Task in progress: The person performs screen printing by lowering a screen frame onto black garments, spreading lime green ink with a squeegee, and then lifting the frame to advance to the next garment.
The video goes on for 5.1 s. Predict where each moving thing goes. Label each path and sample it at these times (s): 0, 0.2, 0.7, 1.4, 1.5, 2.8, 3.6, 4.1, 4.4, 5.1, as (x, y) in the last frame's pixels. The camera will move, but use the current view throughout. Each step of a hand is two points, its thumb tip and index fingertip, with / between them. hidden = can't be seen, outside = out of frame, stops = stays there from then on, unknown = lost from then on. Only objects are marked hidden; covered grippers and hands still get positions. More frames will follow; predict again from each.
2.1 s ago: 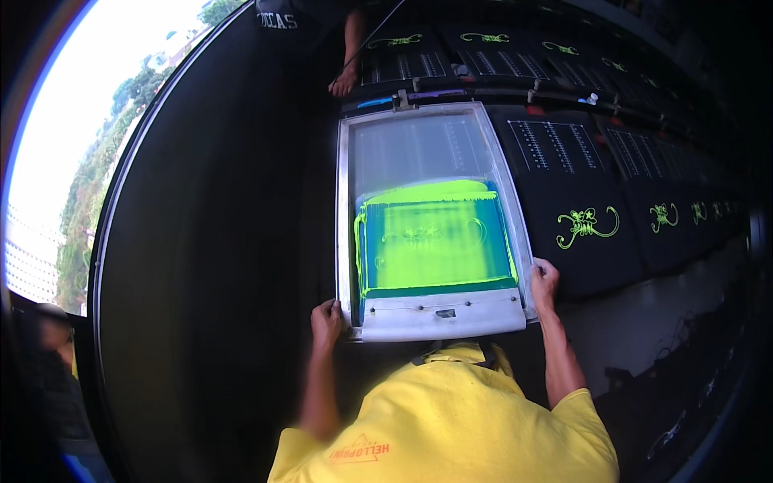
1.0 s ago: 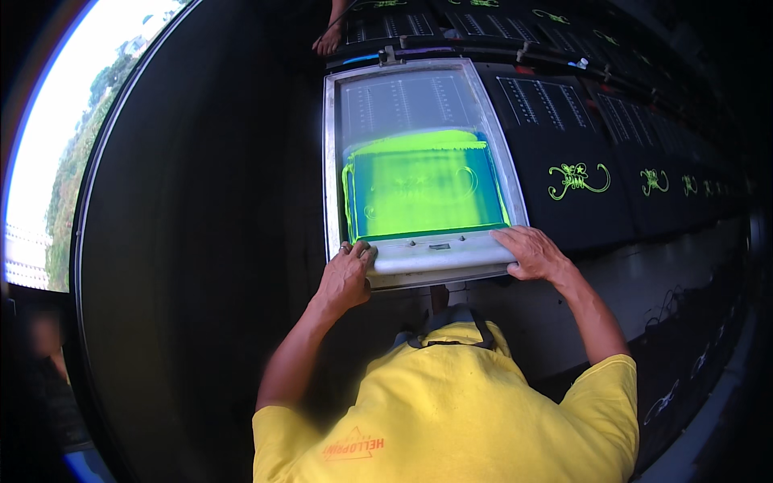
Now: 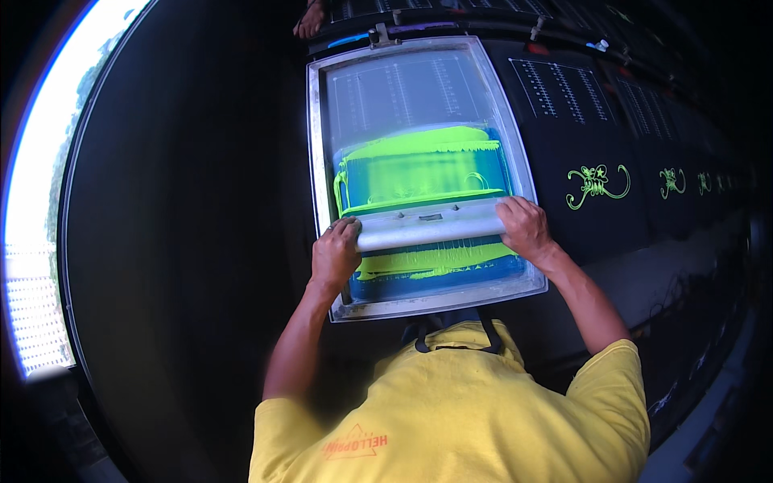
aluminum screen printing frame: (418, 175) (418, 175) (418, 175) (418, 175) (418, 175) (418, 175) (420, 173) (526, 199) (602, 269) (655, 310)
metal-handled squeegee: (429, 226) (420, 178) (433, 248) (424, 201) (424, 195) (433, 287) (423, 282) (498, 323) (534, 359) (571, 347)
left hand: (348, 243)/(356, 226) (340, 195)/(349, 182) (349, 270)/(357, 247) (344, 223)/(352, 206) (343, 217)/(351, 200) (363, 321)/(365, 289) (318, 262)/(324, 272) (398, 282)/(394, 273) (488, 292)/(478, 278) (591, 258)/(583, 246)
right hand: (509, 222)/(505, 214) (497, 173)/(493, 164) (516, 241)/(511, 230) (504, 198)/(500, 189) (503, 191)/(499, 182) (491, 303)/(498, 274) (533, 219)/(529, 225) (609, 292)/(601, 297) (617, 373)/(613, 369) (598, 406)/(591, 403)

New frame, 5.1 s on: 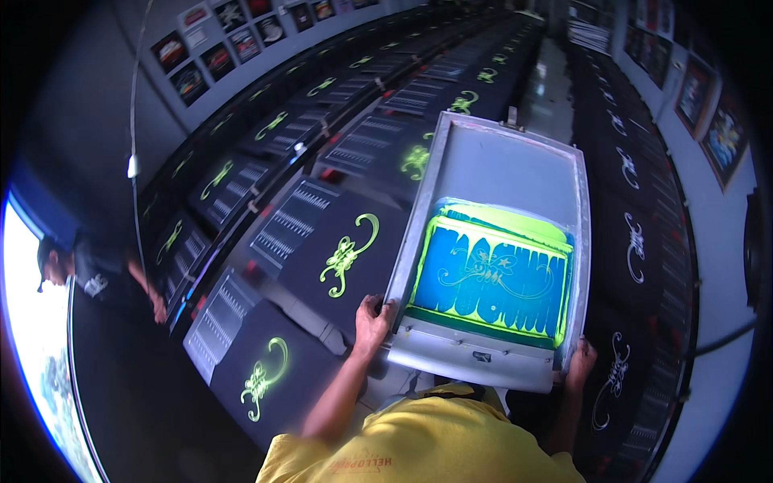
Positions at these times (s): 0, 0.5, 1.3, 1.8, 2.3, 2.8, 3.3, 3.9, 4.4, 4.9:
aluminum screen printing frame: (498, 248) (574, 270) (581, 470) outside outside outside outside outside outside outside
metal-handled squeegee: (473, 356) (489, 336) (475, 446) outside outside (478, 482) (478, 479) outside outside outside
left hand: (389, 304)/(383, 302) (443, 246)/(444, 246) (545, 348)/(544, 348) (549, 411)/(548, 405) (555, 406)/(553, 401) (558, 398)/(550, 396) (556, 399)/(549, 395) (533, 430)/(525, 429) (552, 399)/(555, 399) (550, 401)/(553, 400)
right hand: (581, 340)/(575, 345) (584, 388)/(577, 388) outside outside outside outside outside outside outside outside

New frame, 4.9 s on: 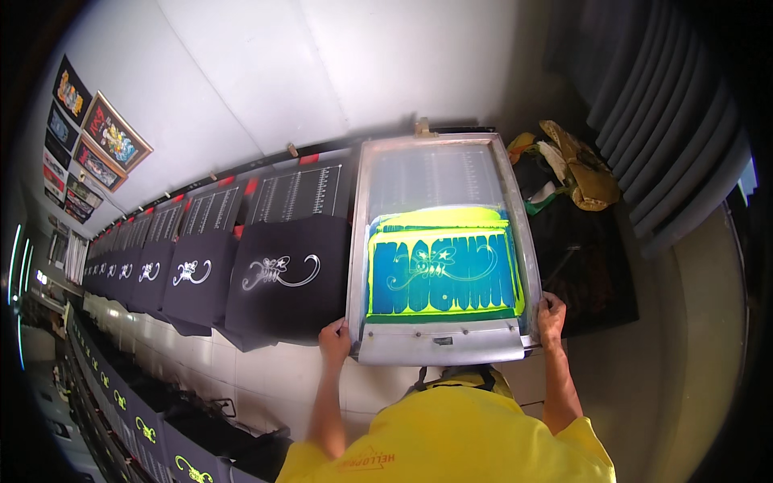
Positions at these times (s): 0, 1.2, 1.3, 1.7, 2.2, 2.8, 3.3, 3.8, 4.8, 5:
metal-handled squeegee: (441, 342) (445, 313) (451, 289) (451, 216) (449, 222) (454, 324) (450, 339) stops
left hand: (345, 322)/(346, 316) (435, 350)/(449, 361) (442, 351)/(454, 363) (446, 357)/(447, 374) (444, 357)/(444, 376) (445, 356)/(444, 372) (442, 361)/(442, 370) (343, 319)/(342, 313) (369, 339)/(361, 319) (380, 363)/(384, 335)
right hand: (544, 301)/(540, 295) (476, 324)/(473, 308) (478, 301)/(475, 283) (476, 223)/(474, 210) (473, 229)/(469, 218) (480, 335)/(477, 325) (468, 360)/(471, 335) (543, 304)/(545, 293) (518, 335)/(521, 315) (512, 360)/(506, 328)

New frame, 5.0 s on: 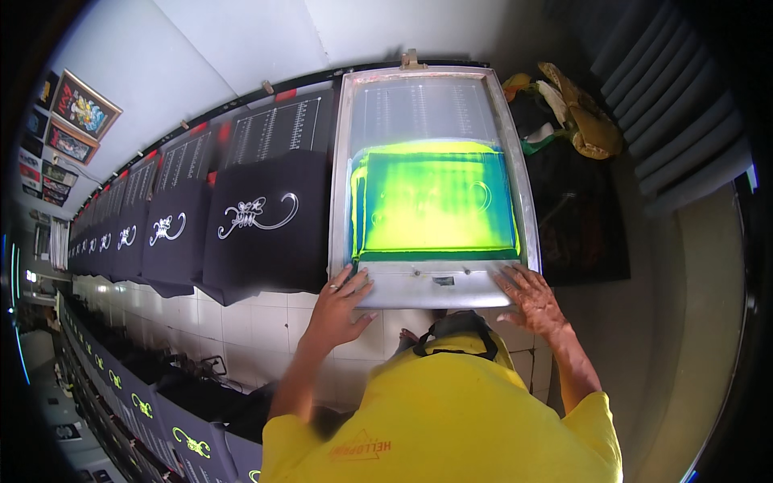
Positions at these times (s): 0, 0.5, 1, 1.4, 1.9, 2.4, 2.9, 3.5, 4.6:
metal-handled squeegee: (438, 285) (438, 248) (440, 276) (432, 189) (436, 246) (438, 268) (430, 177) (440, 273) (440, 286)
left hand: (365, 310)/(369, 279) (358, 259)/(365, 250) (362, 281)/(373, 262) (358, 199)/(366, 189) (353, 252)/(363, 237) (359, 276)/(369, 257) (354, 185)/(360, 179) (360, 279)/(369, 264) (330, 257)/(331, 255)
right hand: (506, 309)/(500, 273) (516, 253)/(513, 243) (513, 280)/(509, 263) (502, 197)/(500, 186) (517, 250)/(511, 236) (514, 277)/(508, 255) (500, 181)/(499, 173) (514, 285)/(511, 264) (539, 241)/(537, 241)

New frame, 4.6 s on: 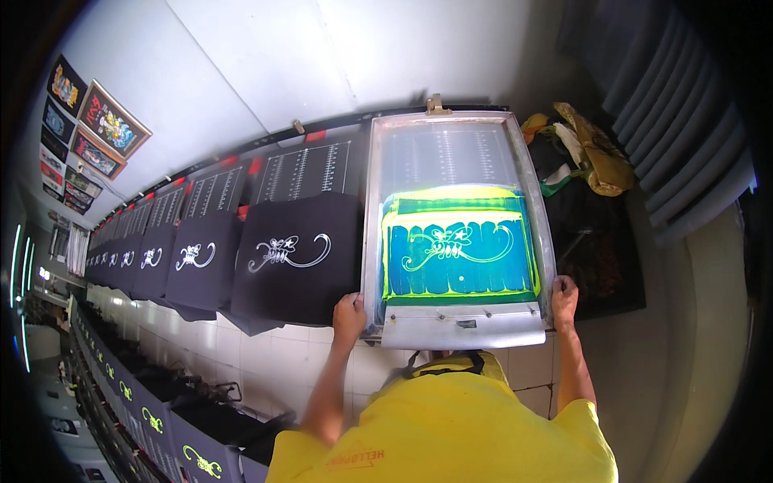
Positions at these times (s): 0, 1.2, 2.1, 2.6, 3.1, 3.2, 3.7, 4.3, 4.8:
aluminum screen printing frame: (454, 221) (315, 239) (300, 229) (302, 229) (287, 233) stops
metal-handled squeegee: (464, 325) (331, 338) (313, 317) (313, 319) (286, 316) (287, 317) (285, 294) (298, 216) (299, 270)
left hand: (359, 295)/(360, 294) (247, 300)/(249, 307) (240, 283)/(243, 287) (242, 284)/(244, 290) (235, 314)/(243, 316) (255, 336)/(264, 343) (303, 332)/(319, 340) (302, 335)/(306, 348) (302, 333)/(301, 347)
right hand: (557, 279)/(555, 279) (437, 293)/(438, 305) (402, 278)/(407, 286) (401, 278)/(405, 284) (318, 326)/(323, 300) (306, 341)/(300, 313) (305, 302)/(298, 291) (311, 217)/(309, 206) (314, 273)/(312, 264)

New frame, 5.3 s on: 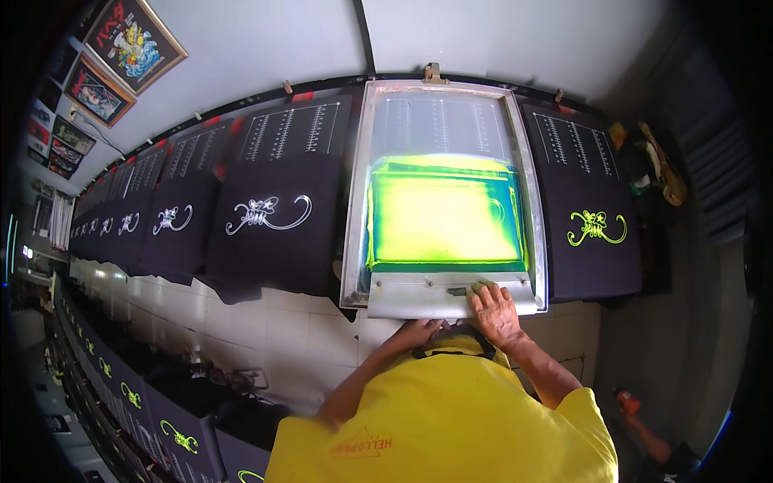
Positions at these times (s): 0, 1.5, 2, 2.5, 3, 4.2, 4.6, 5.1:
metal-handled squeegee: (451, 296) (451, 295) (453, 287) (452, 267) (450, 244) (448, 266) (446, 197) (449, 252)
left hand: (442, 321)/(441, 322) (346, 269)/(340, 259) (376, 299)/(389, 275) (373, 269)/(380, 259) (377, 241)/(383, 230) (376, 262)/(381, 251) (376, 195)/(381, 190) (371, 254)/(378, 242)
right hand: (478, 310)/(473, 294) (542, 265)/(547, 253) (519, 304)/(513, 274) (524, 277)/(524, 264) (520, 250)/(517, 241) (519, 274)/(514, 259) (511, 202)/(511, 195) (523, 261)/(520, 251)

